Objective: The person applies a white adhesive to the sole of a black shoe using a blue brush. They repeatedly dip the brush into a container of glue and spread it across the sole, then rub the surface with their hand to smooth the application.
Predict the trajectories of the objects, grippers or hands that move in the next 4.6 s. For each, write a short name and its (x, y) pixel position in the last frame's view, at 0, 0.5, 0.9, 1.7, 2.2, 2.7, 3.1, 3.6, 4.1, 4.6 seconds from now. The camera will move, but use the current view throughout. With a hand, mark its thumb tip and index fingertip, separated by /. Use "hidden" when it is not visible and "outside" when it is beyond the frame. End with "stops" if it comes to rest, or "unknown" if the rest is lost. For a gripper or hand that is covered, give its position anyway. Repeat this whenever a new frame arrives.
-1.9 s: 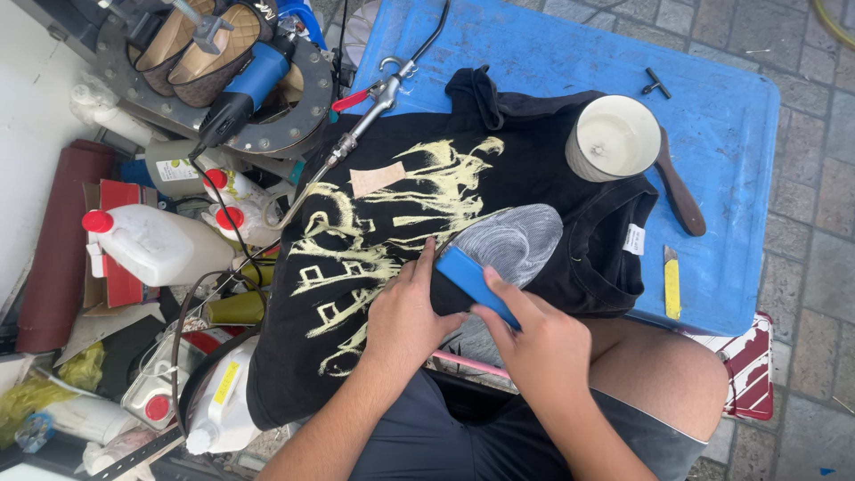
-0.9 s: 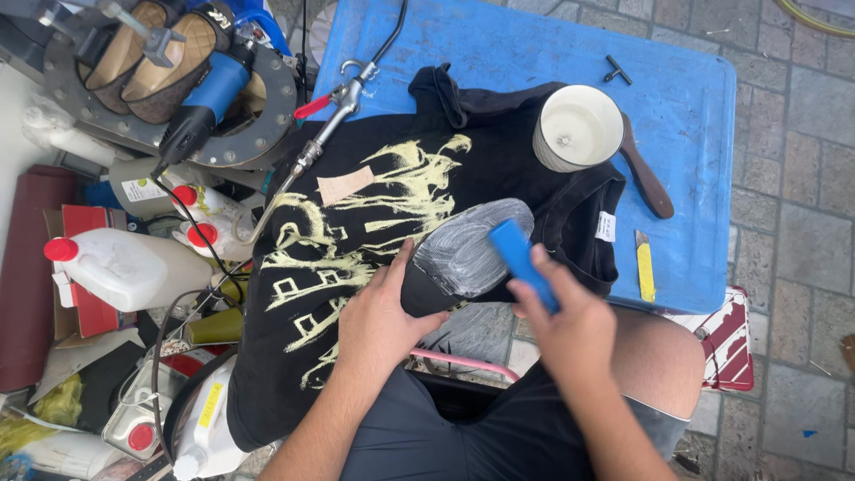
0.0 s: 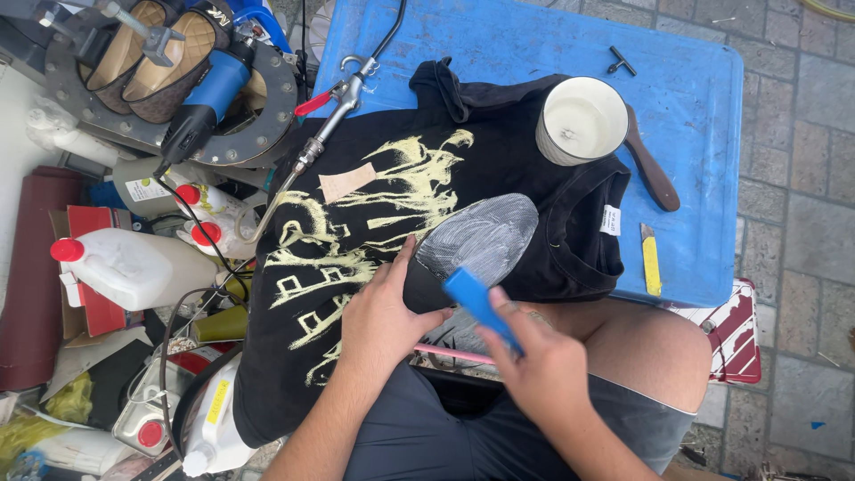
blue scrub brush: (486, 310) (495, 278) (500, 275) (457, 293) (475, 271) (598, 237) (599, 235) (620, 229) (698, 187) (698, 194)
black-soled shoe: (427, 282) (427, 282) (426, 281) (427, 284) (428, 280) (414, 277) (353, 227) (401, 240) (419, 249) (422, 237)
left hand: (452, 320)/(406, 235) (450, 320)/(404, 234) (450, 318)/(404, 234) (452, 322)/(408, 236) (448, 318)/(404, 236) (443, 315)/(396, 228) (390, 258)/(323, 166) (403, 285)/(389, 174) (406, 289)/(429, 191) (411, 278)/(430, 191)
right hand: (487, 326)/(505, 287) (487, 298)/(504, 258) (487, 299)/(505, 261) (457, 312)/(471, 266) (468, 297)/(484, 252) (594, 257)/(612, 222) (596, 258)/(615, 222) (642, 266)/(646, 251) (714, 207)/(719, 208) (521, 343)/(564, 317)

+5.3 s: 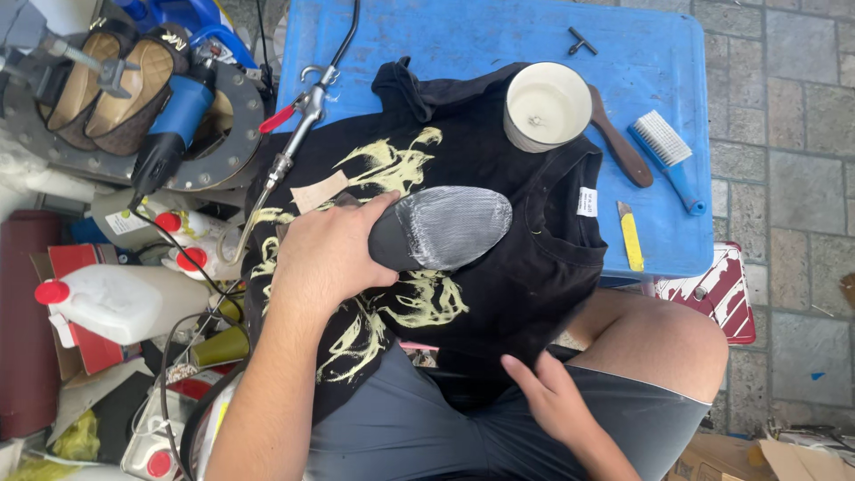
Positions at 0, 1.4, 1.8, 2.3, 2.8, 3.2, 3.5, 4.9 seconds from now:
right hand: (510, 361)/(503, 342) (465, 260)/(471, 226) (423, 277)/(444, 245) (481, 238)/(499, 207) (426, 275)/(445, 246) (451, 262)/(471, 221) (483, 239)/(504, 197) (440, 299)/(441, 262)

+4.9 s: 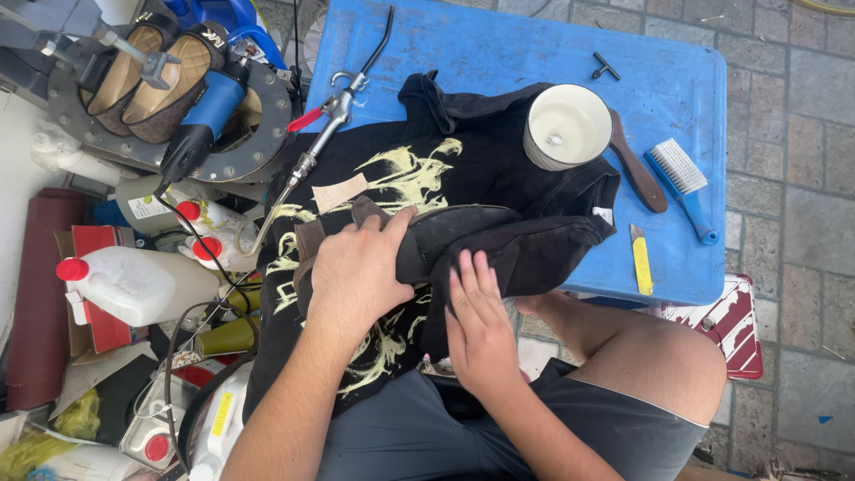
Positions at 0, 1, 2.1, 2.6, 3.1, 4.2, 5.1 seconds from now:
black-soled shoe: (412, 250) (416, 249) (414, 249) (415, 250) (396, 256) (454, 346) (467, 364)
left hand: (402, 295)/(408, 207) (403, 290)/(409, 206) (402, 293)/(405, 211) (407, 293)/(408, 212) (420, 293)/(361, 219) (478, 371)/(424, 299) (469, 333)/(459, 268)
right hand: (455, 306)/(458, 268) (469, 255)/(493, 213) (636, 357)/(655, 346) (501, 343)/(518, 317) (640, 316)/(642, 284) (489, 310)/(523, 252) (515, 300)/(490, 278)

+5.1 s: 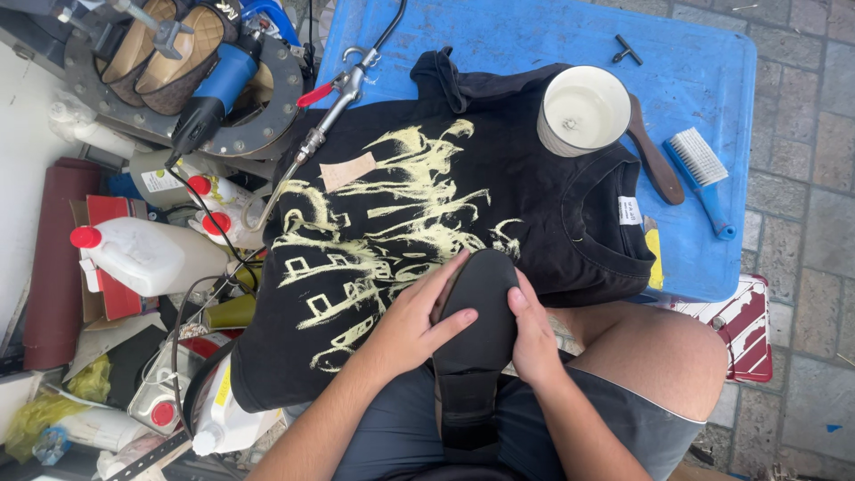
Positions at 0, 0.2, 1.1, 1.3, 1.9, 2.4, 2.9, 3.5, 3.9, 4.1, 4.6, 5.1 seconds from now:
black-soled shoe: (470, 347) (464, 353) (463, 352) (464, 350) (464, 351) (453, 346) (460, 345) (458, 350) (460, 349) (460, 350) (458, 359) (394, 284)
left hand: (473, 315)/(466, 250) (504, 305)/(483, 249) (508, 294)/(483, 241) (522, 318)/(507, 257) (489, 308)/(477, 256) (476, 237)/(478, 243) (448, 234)/(484, 251) (453, 249)/(486, 249) (456, 247)/(489, 250) (457, 246)/(490, 250) (445, 247)/(486, 252) (273, 226)/(283, 208)
right hand: (523, 286)/(497, 263) (530, 295)/(487, 275) (491, 359)/(490, 287) (490, 369)/(478, 298) (512, 332)/(492, 281) (486, 314)/(479, 278) (482, 320)/(486, 285) (488, 354)/(484, 319) (494, 370)/(523, 309) (488, 391)/(483, 326) (475, 381)/(466, 331) (481, 397)/(516, 296)

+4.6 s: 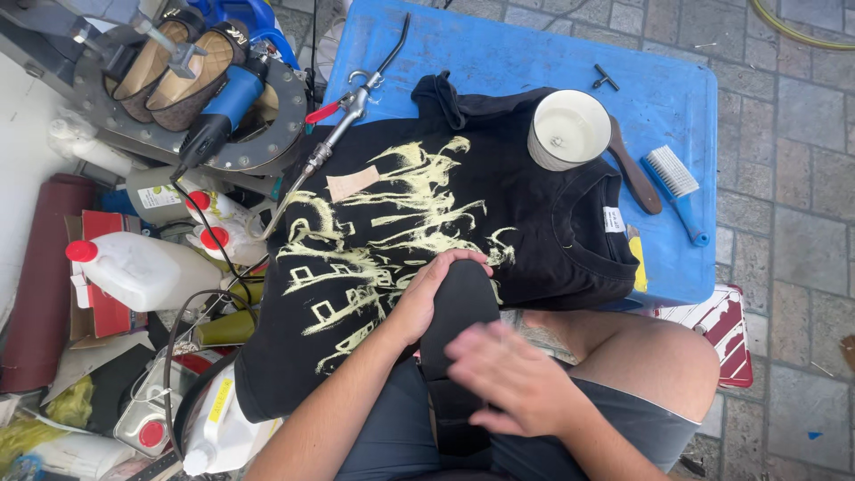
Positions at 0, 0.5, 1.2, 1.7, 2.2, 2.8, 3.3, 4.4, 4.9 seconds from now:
blue scrub brush: (675, 195) (675, 195) (675, 195) (675, 195) (677, 176) (644, 132) (590, 129) (623, 145) (645, 144)
black-soled shoe: (460, 361) (397, 289) (348, 305) (347, 318) (358, 302) (363, 288) (368, 299) (363, 304) (364, 297)
left hand: (444, 254)/(482, 259) (283, 235)/(291, 219) (388, 335)/(360, 265) (377, 343)/(372, 264) (388, 331)/(373, 261) (402, 314)/(365, 265) (395, 285)/(367, 273) (391, 282)/(363, 274) (389, 278)/(359, 272)
right hand: (476, 382)/(467, 332) (483, 396)/(512, 298) (456, 298)/(419, 240) (445, 143)/(440, 132) (682, 208)/(698, 188) (651, 154)/(658, 131) (588, 146)/(596, 130) (634, 156)/(643, 184) (656, 157)/(648, 172)

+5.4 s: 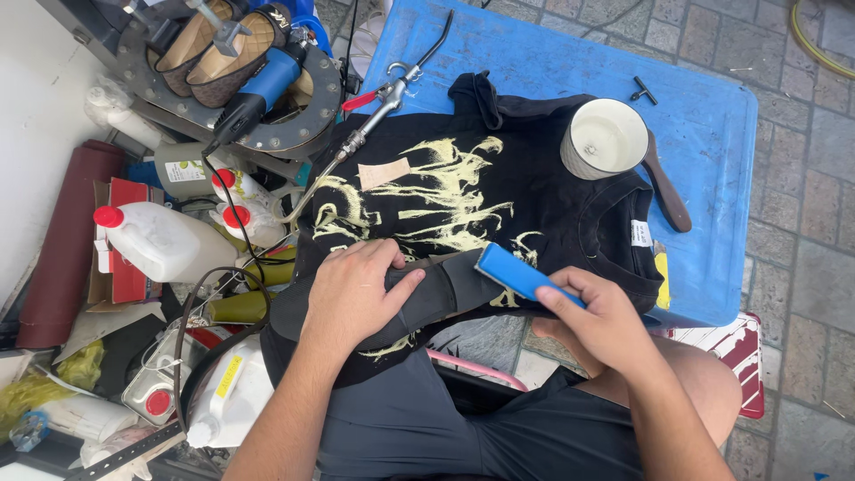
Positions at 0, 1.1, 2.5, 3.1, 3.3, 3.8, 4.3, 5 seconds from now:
blue scrub brush: (526, 279) (534, 298) (542, 309) (522, 318) (544, 290) (523, 285) (499, 287) (533, 296)
left hand: (421, 274)/(392, 270) (411, 259)/(393, 262) (415, 343)/(418, 270) stops
right hand: (543, 296)/(540, 298) (529, 316)/(541, 288) (525, 331)/(541, 300) (526, 332)/(541, 301) (538, 314)/(554, 286) (515, 301)/(536, 278) (493, 303)/(514, 279) (522, 310)/(545, 291)

